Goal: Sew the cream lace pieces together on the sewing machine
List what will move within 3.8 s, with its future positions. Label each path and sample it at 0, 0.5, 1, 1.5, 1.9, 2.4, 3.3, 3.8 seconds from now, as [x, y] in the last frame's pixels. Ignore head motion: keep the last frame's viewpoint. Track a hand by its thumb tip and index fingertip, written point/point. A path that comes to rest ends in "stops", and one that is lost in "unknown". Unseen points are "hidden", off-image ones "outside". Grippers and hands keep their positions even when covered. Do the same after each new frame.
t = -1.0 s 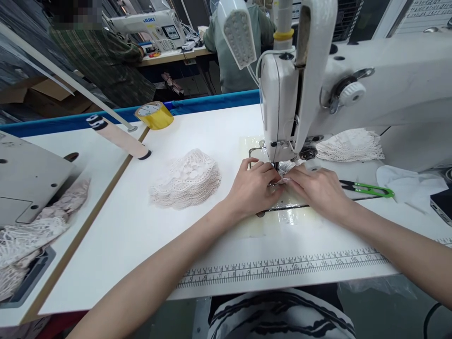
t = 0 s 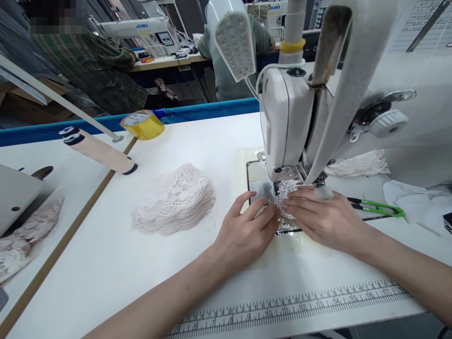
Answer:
cream lace piece: [284, 198] [282, 199] [282, 202] [279, 206] [278, 208] [279, 210] [289, 213] [280, 209]
left hand: [275, 218]/[281, 217] [273, 211]/[279, 210] [272, 210]/[279, 207] [271, 205]/[278, 198] [272, 205]/[276, 196] [273, 205]/[276, 194] [274, 213]/[265, 213] [270, 207]/[270, 190]
right hand: [296, 209]/[285, 210] [298, 204]/[286, 205] [288, 212]/[285, 203] [289, 207]/[284, 193] [288, 209]/[284, 198] [288, 208]/[284, 195] [316, 192]/[305, 200] [309, 209]/[286, 208]

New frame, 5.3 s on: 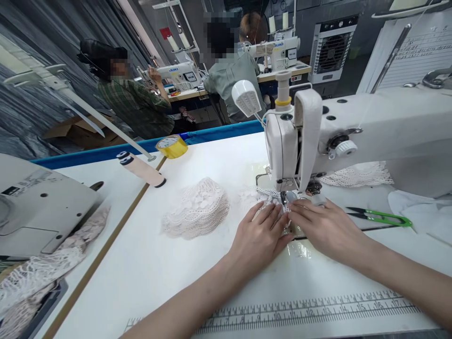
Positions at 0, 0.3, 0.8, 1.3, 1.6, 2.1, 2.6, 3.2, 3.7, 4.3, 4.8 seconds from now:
cream lace piece: [277, 202] [275, 201] [285, 207] [276, 202] [274, 202] [272, 202] [271, 201] [270, 198] [267, 195] [259, 192] [269, 217]
left hand: [292, 233]/[289, 217] [285, 231]/[288, 223] [289, 208]/[286, 203] [285, 228]/[293, 220] [284, 228]/[291, 218] [283, 220]/[290, 211] [291, 235]/[292, 220] [289, 229]/[291, 214] [289, 229]/[288, 212] [277, 212]/[279, 199] [271, 233]/[277, 235]
right hand: [310, 219]/[293, 218] [302, 213]/[291, 216] [295, 202]/[294, 202] [301, 216]/[295, 221] [301, 216]/[293, 220] [301, 210]/[293, 213] [304, 212]/[291, 213] [305, 211]/[290, 208] [303, 210]/[290, 204] [303, 209]/[291, 206] [283, 244]/[272, 223]

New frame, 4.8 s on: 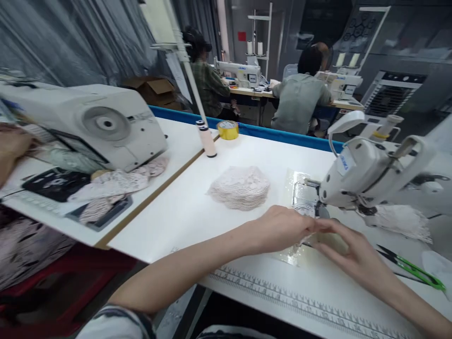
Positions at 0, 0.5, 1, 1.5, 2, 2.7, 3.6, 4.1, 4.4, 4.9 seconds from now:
cream lace piece: [304, 217] [300, 237] [269, 255] [245, 183] [244, 184] [241, 182] stops
cream lace piece: hidden hidden hidden hidden hidden [394, 212] [372, 206] stops
left hand: [309, 228]/[311, 233] [300, 236]/[290, 236] [245, 263]/[248, 256] [235, 165]/[234, 171] [223, 170]/[227, 166] [223, 156]/[220, 161] [305, 233]/[295, 236] unknown
right hand: [317, 241]/[310, 221] [299, 247]/[301, 243] [281, 243]/[287, 256] [254, 169]/[259, 171] [259, 170]/[262, 173] [325, 233]/[314, 228] [379, 206]/[384, 219] unknown

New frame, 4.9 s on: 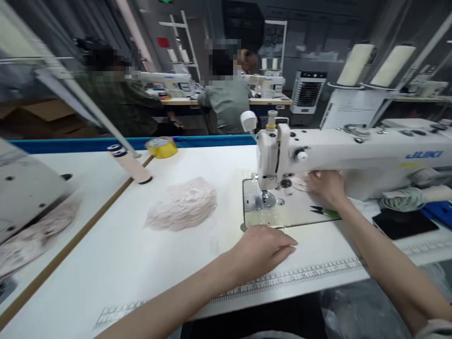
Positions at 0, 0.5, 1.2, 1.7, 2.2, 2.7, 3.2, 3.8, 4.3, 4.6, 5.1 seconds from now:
cream lace piece: [304, 181] [297, 218] [248, 265] [240, 249] [250, 225] [249, 228] [259, 235] [264, 228] [267, 226] [267, 226] [269, 220]
left hand: [292, 248]/[298, 251] [292, 236]/[283, 210] [259, 243]/[257, 252] [260, 232]/[243, 230] [252, 221]/[244, 230] [258, 227]/[247, 235] [258, 229]/[269, 230] [261, 224]/[260, 208] [267, 238]/[268, 223] [267, 237]/[269, 223] [267, 234]/[269, 220]
right hand: [312, 172]/[314, 174] [302, 207]/[299, 211] [266, 248]/[256, 224] [259, 231]/[264, 233] [271, 221]/[263, 218] [270, 223]/[262, 223] [275, 235]/[278, 244] [269, 214]/[268, 218] [274, 210]/[268, 207] [277, 215]/[266, 211] [292, 202]/[279, 196]

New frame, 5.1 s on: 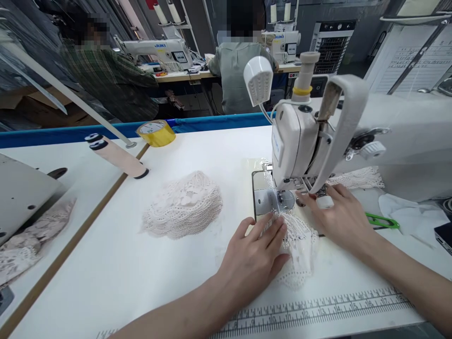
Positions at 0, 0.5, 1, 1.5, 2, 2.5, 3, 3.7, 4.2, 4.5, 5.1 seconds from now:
cream lace piece: [295, 247] [292, 238] [291, 231] [291, 230] [290, 221] [283, 215] [289, 218] [284, 213] [285, 217] [284, 214] [282, 206]
left hand: [288, 250]/[288, 229] [287, 238]/[289, 216] [286, 232]/[287, 212] [287, 232]/[287, 212] [285, 227]/[285, 207] [292, 253]/[279, 240] [278, 230]/[276, 231] [294, 225]/[271, 231] [283, 232]/[292, 226] [281, 239]/[293, 226] [278, 219]/[289, 211]
right hand: [318, 203]/[300, 194] [309, 219]/[288, 207] [308, 212]/[290, 202] [310, 212]/[289, 199] [307, 209]/[290, 195] [301, 239]/[296, 231] [300, 233]/[296, 227] [295, 212]/[291, 214] [304, 226]/[298, 234] [305, 225]/[296, 235] [302, 211]/[290, 214]

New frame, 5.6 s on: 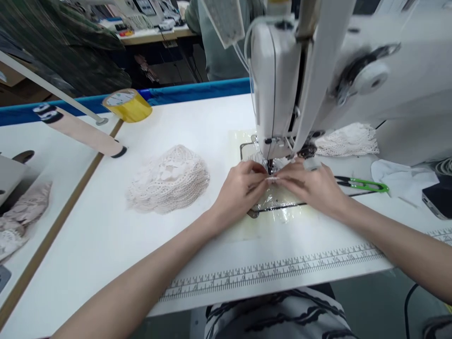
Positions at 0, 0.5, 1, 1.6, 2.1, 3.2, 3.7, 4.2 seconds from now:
cream lace piece: [272, 176] [265, 174] [259, 166] [258, 166] [257, 162] [263, 173] [277, 197] [277, 196]
left hand: [269, 179]/[274, 183] [272, 203]/[277, 189] [274, 202]/[273, 185] [273, 205]/[274, 187] [274, 202]/[273, 180] [263, 189]/[253, 188] [270, 192]/[277, 182] [276, 201]/[275, 184]
right hand: [279, 180]/[275, 178] [282, 188]/[276, 188] [284, 181]/[276, 184] [280, 188]/[276, 182] [282, 182]/[276, 173] [285, 181]/[277, 175] [287, 184]/[277, 182] [280, 187]/[276, 172]

